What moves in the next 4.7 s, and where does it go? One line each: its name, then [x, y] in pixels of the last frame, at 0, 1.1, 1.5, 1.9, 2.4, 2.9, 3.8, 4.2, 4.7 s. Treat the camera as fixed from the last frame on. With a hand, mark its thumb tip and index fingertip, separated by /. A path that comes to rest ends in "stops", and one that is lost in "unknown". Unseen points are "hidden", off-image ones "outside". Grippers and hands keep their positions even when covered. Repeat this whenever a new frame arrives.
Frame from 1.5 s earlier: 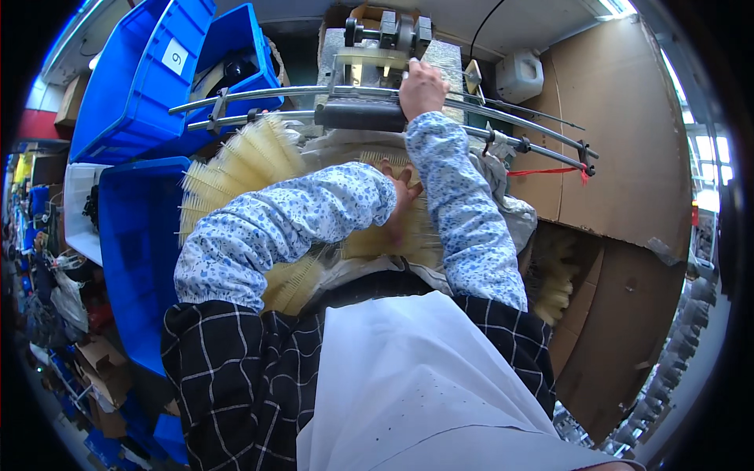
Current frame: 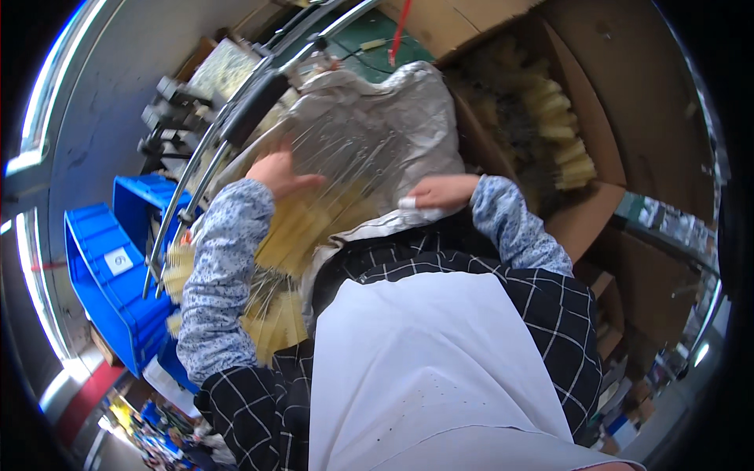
bunch of yellow bottle brushes: [312, 212] [367, 225] [478, 134] [617, 85] [534, 73] [536, 83] stops
yellow bottle brush: hidden hidden hidden hidden hidden hidden [238, 331] [260, 320] [224, 80]
left hand: [318, 183]/[286, 136] [372, 198]/[352, 152] [377, 132]/[373, 48] [295, 193]/[289, 134] [266, 230]/[261, 175] [184, 317]/[168, 273] [240, 357]/[219, 349] [248, 353]/[234, 346] [323, 341]/[305, 322]
right hand: [396, 198]/[408, 210] [390, 148]/[374, 141] [558, 122]/[552, 104] [561, 74]/[558, 59] [492, 92]/[485, 74] [502, 106]/[520, 87] [265, 294]/[243, 289] [277, 304]/[253, 302] [247, 64]/[227, 67]

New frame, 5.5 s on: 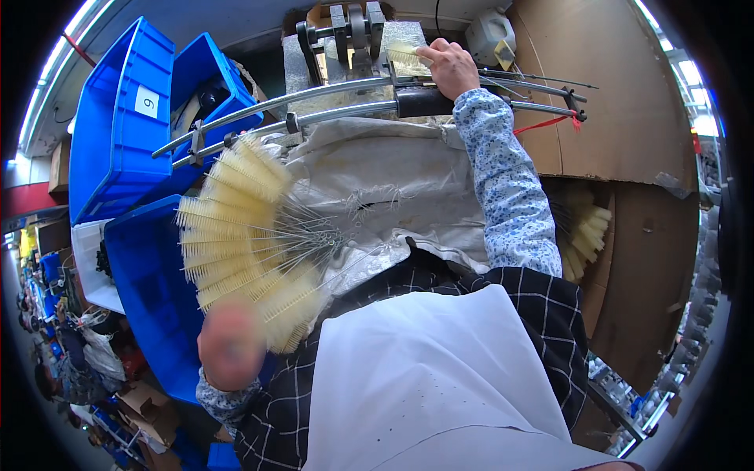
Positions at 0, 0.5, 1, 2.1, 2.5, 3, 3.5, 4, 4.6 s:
sliding carriage with black grip: [431, 102] [431, 102] [431, 102] [334, 114] [414, 104] [430, 102] stops
yellow bottle brush: [412, 54] [410, 52] [414, 46] [335, 56] [402, 47] [453, 82] [384, 222] stops
yellow bottle brush: [286, 301] [294, 298] [313, 282] [315, 278] [304, 270] [322, 258] [379, 93] [403, 53] [413, 47]
left hand: [257, 339]/[249, 325] [272, 329]/[259, 310] [290, 315]/[278, 294] [292, 311]/[281, 289] [279, 307]/[266, 285] [293, 290]/[284, 271] [232, 291]/[201, 273] [224, 313]/[209, 295] [207, 319]/[186, 298]
right hand: [433, 60]/[420, 50] [431, 56]/[417, 50] [431, 52]/[424, 35] [377, 64]/[374, 56] [442, 62]/[440, 48] [502, 92]/[494, 83] [404, 104]/[393, 93] [422, 58]/[407, 47] [449, 61]/[454, 44]

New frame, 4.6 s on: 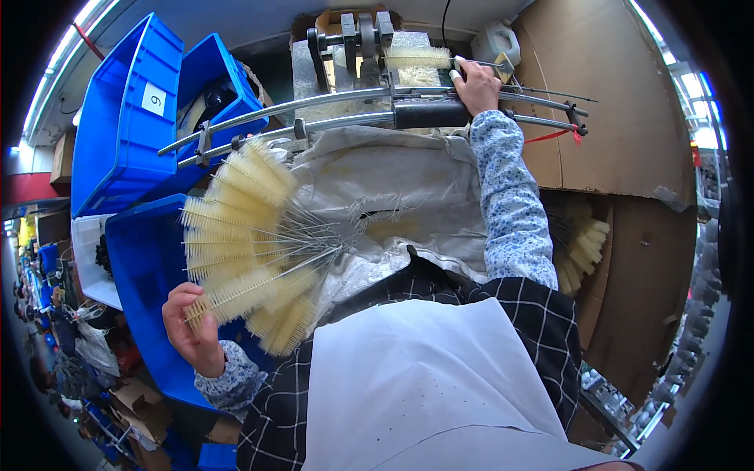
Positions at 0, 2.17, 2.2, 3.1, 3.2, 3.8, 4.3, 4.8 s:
sliding carriage with black grip: [431, 113] [431, 113] [431, 113] [431, 113] [431, 113] [393, 116] [359, 119] [446, 111]
yellow bottle brush: [419, 58] [385, 228] stops
yellow bottle brush: hidden [425, 71] [421, 69] [409, 58] [411, 57] [390, 58] [355, 61] [435, 57]
yellow bottle brush: hidden hidden hidden [268, 293] [246, 292] [221, 304] [234, 300] [238, 271]
left hand: [208, 320]/[188, 297] [283, 320]/[262, 292] [284, 320]/[263, 293] [250, 314]/[241, 297] [221, 320]/[208, 303] [200, 332]/[179, 311] [209, 329]/[188, 308] [200, 303]/[185, 275]
right hand: [455, 73]/[460, 57] [441, 84]/[429, 73] [440, 81]/[430, 69] [427, 63]/[413, 50] [427, 65]/[422, 46] [423, 73]/[422, 60] [398, 73]/[396, 66] [476, 58]/[475, 50]

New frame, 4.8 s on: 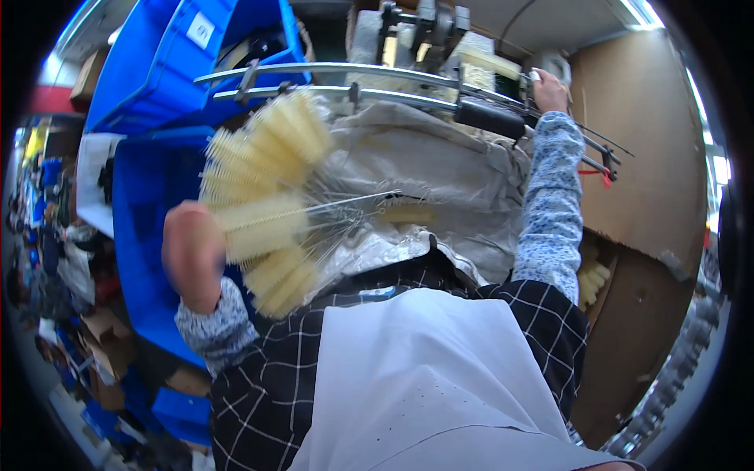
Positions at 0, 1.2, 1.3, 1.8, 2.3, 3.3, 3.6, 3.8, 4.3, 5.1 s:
sliding carriage with black grip: [490, 118] [485, 117] [485, 117] [485, 117] [473, 113] [481, 115] stops
yellow bottle brush: [491, 64] [407, 215] stops
yellow bottle brush: [259, 220] [480, 68] [479, 67] [479, 59] [474, 59] [479, 60] [484, 61] [499, 68] [520, 72] [495, 74]
yellow bottle brush: hidden [249, 238] [249, 238] [263, 219] [239, 223] [242, 222] [244, 223] [238, 224] [237, 222] [242, 227]
left hand: [209, 246]/[199, 213] [233, 257]/[219, 230] [232, 258]/[221, 231] [220, 249]/[212, 231] [203, 253]/[188, 235] [198, 256]/[181, 233] [196, 258]/[179, 234] [194, 257]/[179, 232] [190, 256]/[176, 229] [197, 260]/[180, 235]
right hand: [532, 77]/[533, 69] [497, 81]/[492, 67] [497, 80]/[491, 66] [490, 70]/[484, 54] [506, 82]/[512, 70] [512, 84]/[514, 72] [530, 80]/[528, 72] [547, 90]/[544, 83] [577, 108]/[578, 97] [573, 112]/[574, 97]

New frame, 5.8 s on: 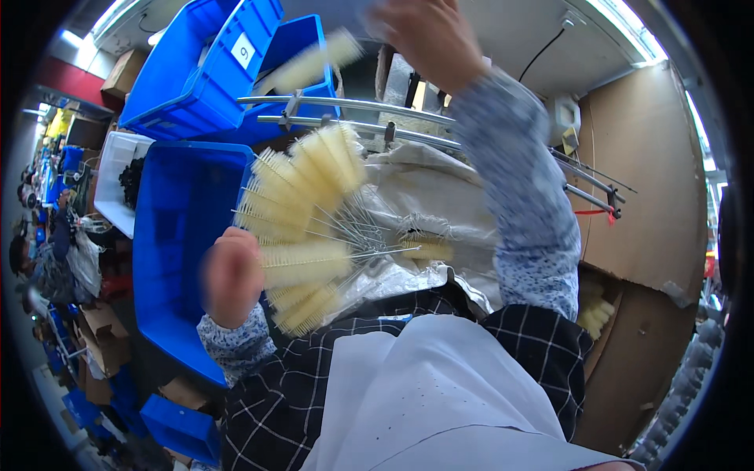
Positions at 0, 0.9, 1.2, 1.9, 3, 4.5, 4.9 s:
sliding carriage with black grip: [505, 162] [505, 162] [505, 162] [505, 162] [425, 140] [507, 163] [507, 163]
yellow bottle brush: [300, 263] [497, 118] [496, 113] [498, 108] [436, 87] [440, 246] [440, 246]
yellow bottle brush: hidden hidden [277, 231] [276, 236] [302, 239] [507, 119] [502, 115]
left hand: [258, 278]/[251, 255] [265, 241]/[256, 212] [258, 241]/[248, 219] [222, 250]/[210, 224] [244, 252]/[236, 219] [271, 209]/[266, 176] [256, 230]/[253, 207]
right hand: [393, 32]/[373, 14] [509, 136]/[503, 120] [508, 122]/[500, 108] [502, 113]/[494, 100] [472, 109]/[473, 104] [523, 139]/[515, 123] [522, 131]/[515, 117]

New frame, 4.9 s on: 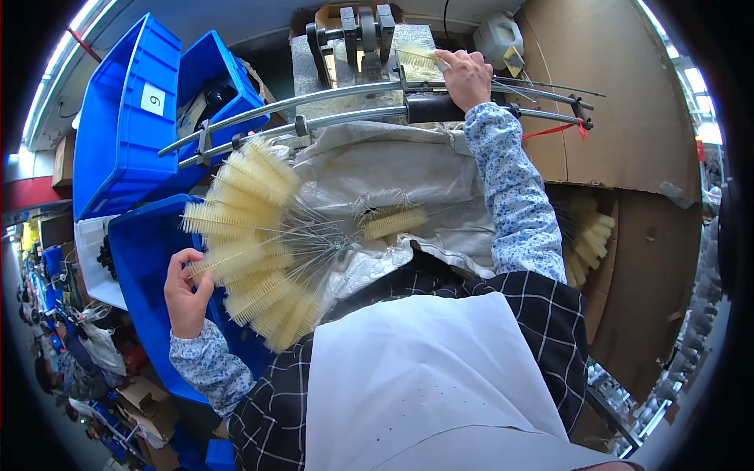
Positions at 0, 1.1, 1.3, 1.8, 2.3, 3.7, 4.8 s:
sliding carriage with black grip: [441, 107] [429, 107] [398, 110] [349, 116] [436, 108] stops
yellow bottle brush: [422, 58] [415, 51] [390, 51] [347, 56] [425, 51] [401, 219] [401, 219]
yellow bottle brush: [227, 259] [220, 280] [218, 286] [226, 282] [224, 280] [309, 256] [414, 50]
left hand: [210, 278]/[199, 258] [195, 304]/[174, 283] [194, 309]/[173, 288] [200, 310]/[178, 286] [193, 304]/[174, 287] [295, 273]/[281, 247] [242, 293]/[236, 282]
right hand: [449, 67]/[437, 54] [452, 65]/[454, 50] [429, 66]/[429, 53] [388, 70]/[389, 55] [472, 51]/[473, 42] [346, 258]/[325, 240] [436, 55]/[423, 38]

